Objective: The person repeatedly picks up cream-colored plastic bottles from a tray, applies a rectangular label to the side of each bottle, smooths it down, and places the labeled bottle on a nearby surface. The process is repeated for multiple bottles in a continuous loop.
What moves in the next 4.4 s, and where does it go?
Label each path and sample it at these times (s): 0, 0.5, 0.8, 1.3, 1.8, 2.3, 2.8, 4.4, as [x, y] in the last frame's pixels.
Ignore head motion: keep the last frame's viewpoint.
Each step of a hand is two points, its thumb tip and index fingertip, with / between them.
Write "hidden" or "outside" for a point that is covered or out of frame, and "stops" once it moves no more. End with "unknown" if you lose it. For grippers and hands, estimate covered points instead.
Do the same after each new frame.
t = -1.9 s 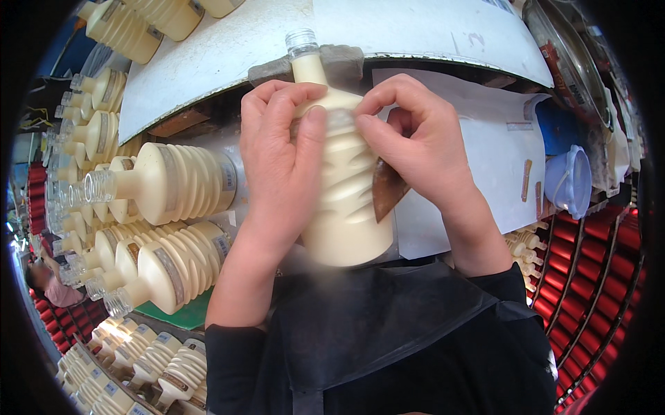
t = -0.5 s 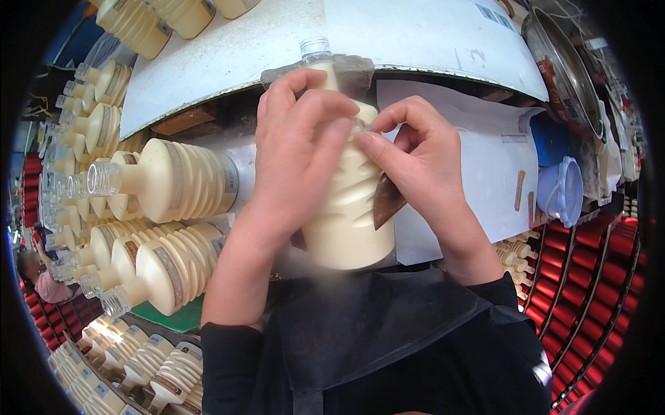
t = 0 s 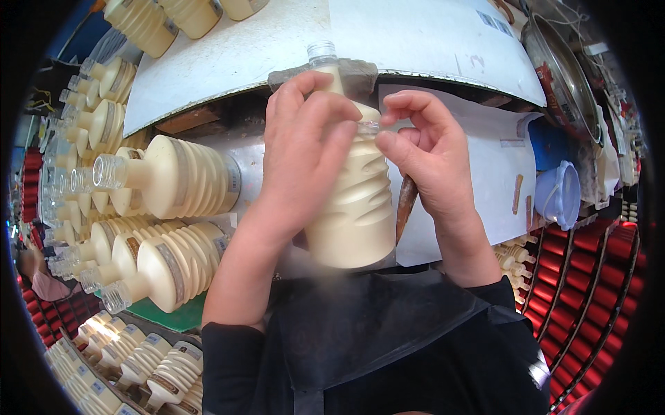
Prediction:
brown scraper card: [405, 202] [391, 199] [389, 198] [391, 193] [390, 196] [389, 194] [392, 193] [407, 140]
silver strip label: [366, 129] [340, 129] stops
left hand: [349, 128]/[348, 115] [337, 120]/[317, 94] [342, 123]/[316, 94] [343, 126]/[315, 91] [349, 126]/[311, 91] [337, 116]/[311, 91] [328, 112]/[313, 92] [339, 121]/[309, 92]
right hand: [379, 134]/[384, 118] [367, 126]/[369, 128] [365, 123]/[372, 130] [375, 114]/[381, 117] [366, 119]/[368, 111] [365, 113]/[367, 113] [364, 112]/[365, 111] [429, 91]/[400, 95]

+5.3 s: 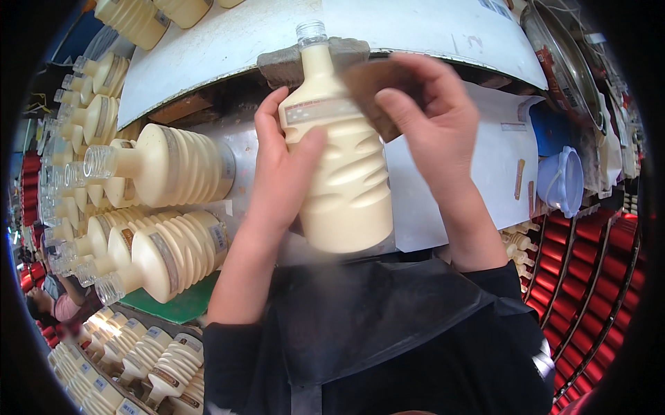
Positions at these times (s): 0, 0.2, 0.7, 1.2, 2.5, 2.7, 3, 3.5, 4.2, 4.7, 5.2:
cream ribbed bottle: [337, 161] [336, 160] [340, 163] [336, 160] [337, 160] [339, 163] [338, 159] [342, 160] [337, 154] [324, 151] [314, 146]
brown scraper card: [376, 91] [394, 86] [317, 112] [413, 155] [398, 70] [328, 48] [378, 63] [311, 45] [367, 58] [391, 90] [476, 195]
silver strip label: [324, 110] [326, 107] [327, 108] [327, 108] [326, 111] [310, 114] [327, 111] [315, 107] [322, 102] [306, 102] [296, 97]
left hand: [320, 127]/[290, 93] [322, 153]/[300, 105] [352, 158]/[300, 102] [332, 126]/[281, 69] [294, 112]/[284, 84] [336, 151]/[278, 90] [333, 166]/[284, 110] [358, 167]/[287, 108] [327, 163]/[276, 97] [307, 164]/[281, 112] [299, 169]/[267, 120]
right hand: [388, 89]/[402, 55] [397, 85]/[408, 57] [346, 155]/[324, 129] [398, 87]/[378, 73] [413, 45]/[397, 39] [348, 42]/[363, 9] [385, 56]/[396, 28] [328, 58]/[326, 15] [378, 65]/[388, 34] [414, 102]/[408, 74] [489, 158]/[485, 160]

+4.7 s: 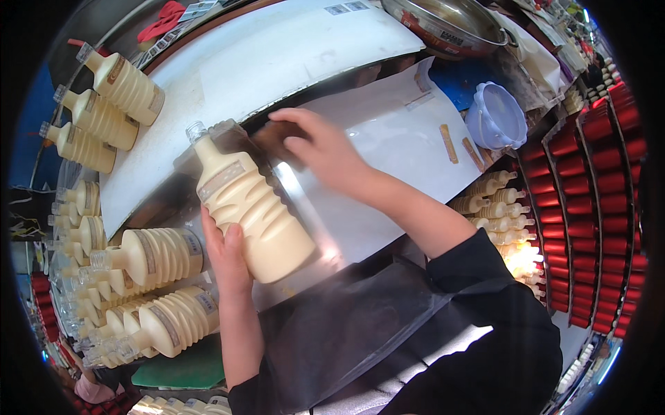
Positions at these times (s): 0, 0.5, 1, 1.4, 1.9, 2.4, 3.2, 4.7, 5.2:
brown scraper card: [274, 140] [412, 181] [423, 159] [366, 56] [385, 88] [380, 103] hidden [349, 266] [342, 270]
silver strip label: [220, 179] [214, 178] [218, 180] [223, 185] [234, 179] [226, 175] [221, 176] [224, 170] [226, 168]
barcode label: [337, 9] [337, 9] [337, 9] [336, 9] [343, 40] [346, 60] [265, 264] [277, 248] [279, 247]
left hand: [234, 225]/[211, 193] [233, 230]/[204, 203] [250, 237]/[205, 208] [255, 243]/[208, 212] [267, 244]/[212, 210] [257, 237]/[211, 211] [244, 246]/[228, 219] [264, 251]/[231, 228] [274, 252]/[234, 231]
right hand: [296, 139]/[283, 120] [406, 143]/[406, 146] [416, 122]/[415, 107] [353, 28]/[351, 13] [362, 46]/[350, 39] [366, 71]/[353, 62] [301, 265]/[279, 261] [289, 232]/[300, 198] [289, 242]/[299, 201]

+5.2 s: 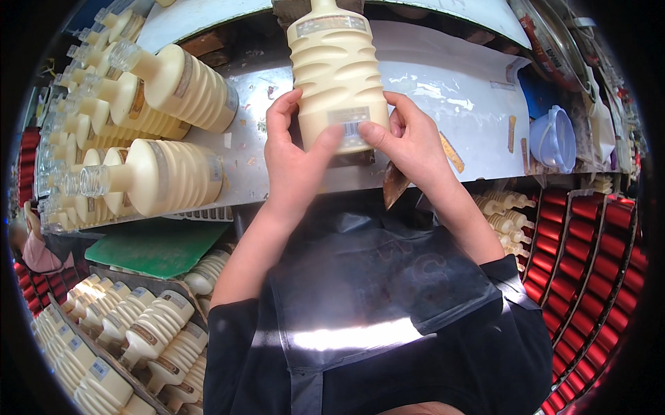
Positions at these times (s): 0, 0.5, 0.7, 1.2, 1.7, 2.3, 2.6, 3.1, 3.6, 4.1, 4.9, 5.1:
brown scraper card: [394, 184] [394, 183] [403, 184] [393, 187] [391, 185] [391, 185] [412, 149] [397, 134] [377, 116] [360, 145] [388, 125] [394, 121]
left hand: [339, 129]/[298, 92] [332, 126]/[297, 91] [321, 123]/[295, 88] [334, 129]/[295, 90] [342, 132]/[295, 90] [344, 132]/[295, 90] [342, 133]/[295, 89] [318, 125]/[293, 89] [335, 116]/[291, 86] [319, 107]/[290, 83] [289, 111]/[296, 90] [333, 131]/[294, 95]
right hand: [359, 127]/[377, 99] [357, 124]/[375, 99] [365, 119]/[370, 99] [357, 131]/[372, 98] [356, 126]/[371, 105] [357, 126]/[373, 102] [403, 80]/[381, 92] [375, 141]/[363, 131] [377, 121]/[388, 85] [375, 157]/[364, 152] [343, 166]/[329, 147] [395, 117]/[407, 100]

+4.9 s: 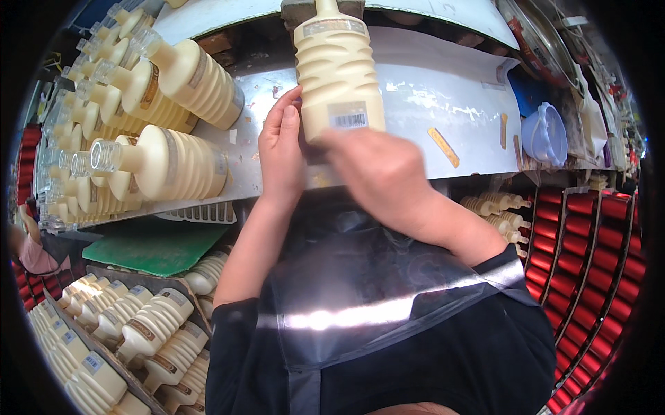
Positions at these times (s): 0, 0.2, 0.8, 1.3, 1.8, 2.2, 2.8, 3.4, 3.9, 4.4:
cream ribbed bottle: [337, 71] [337, 70] [336, 74] [335, 74] [317, 70] [327, 64] [332, 66] [336, 69] [339, 72] [339, 74]
brown scraper card: [387, 119] [392, 115] [373, 99] [373, 133] [363, 143] [418, 179] [459, 209] [393, 56] [391, 75] [387, 77]
barcode label: [348, 117] [349, 121] [345, 125] [341, 126] [331, 119] hidden hidden hidden hidden hidden
gold strip label: [444, 147] [444, 147] [444, 147] [444, 147] [444, 147] [439, 145] [451, 166] [330, 12] [335, 30] [337, 30]
left hand: [295, 107]/[301, 89] [336, 125]/[299, 94] [324, 107]/[295, 87] [339, 146]/[296, 97] [323, 139]/[283, 102] [328, 129]/[291, 89] [314, 115]/[279, 78] [325, 73]/[289, 40] [308, 27]/[304, 29] [314, 19]/[306, 28]
right hand: [346, 155]/[333, 137] [393, 111]/[404, 95] [372, 93]/[383, 74] [377, 155]/[374, 151] [377, 152]/[372, 139] [456, 174]/[452, 161] [460, 177]/[456, 186] [362, 9]/[362, 21] [364, 30]/[365, 40] [362, 26]/[364, 32]

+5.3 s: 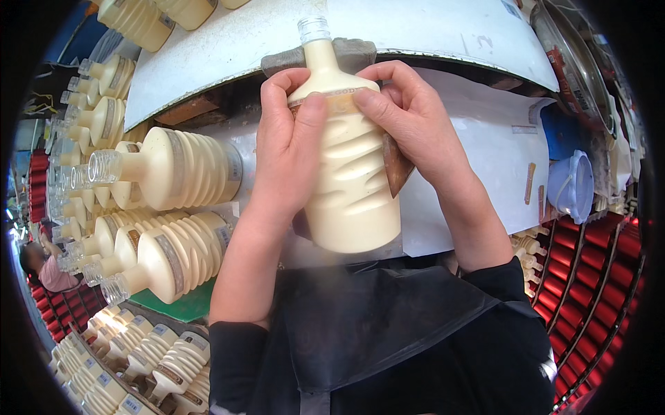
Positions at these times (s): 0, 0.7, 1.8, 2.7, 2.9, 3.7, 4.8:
brown scraper card: [396, 166] [396, 164] [402, 150] [395, 165] stops
left hand: [317, 92]/[304, 76] [312, 92]/[305, 76] [307, 94]/[305, 75] [282, 95]/[306, 83] [297, 94]/[311, 83] [284, 99]/[312, 85] [302, 95]/[319, 89]
right hand: [356, 94]/[359, 83] [361, 87]/[356, 85] [373, 79]/[359, 85] [355, 92]/[351, 86] [357, 94]/[352, 87] [361, 91]/[357, 84] [366, 92]/[358, 86]

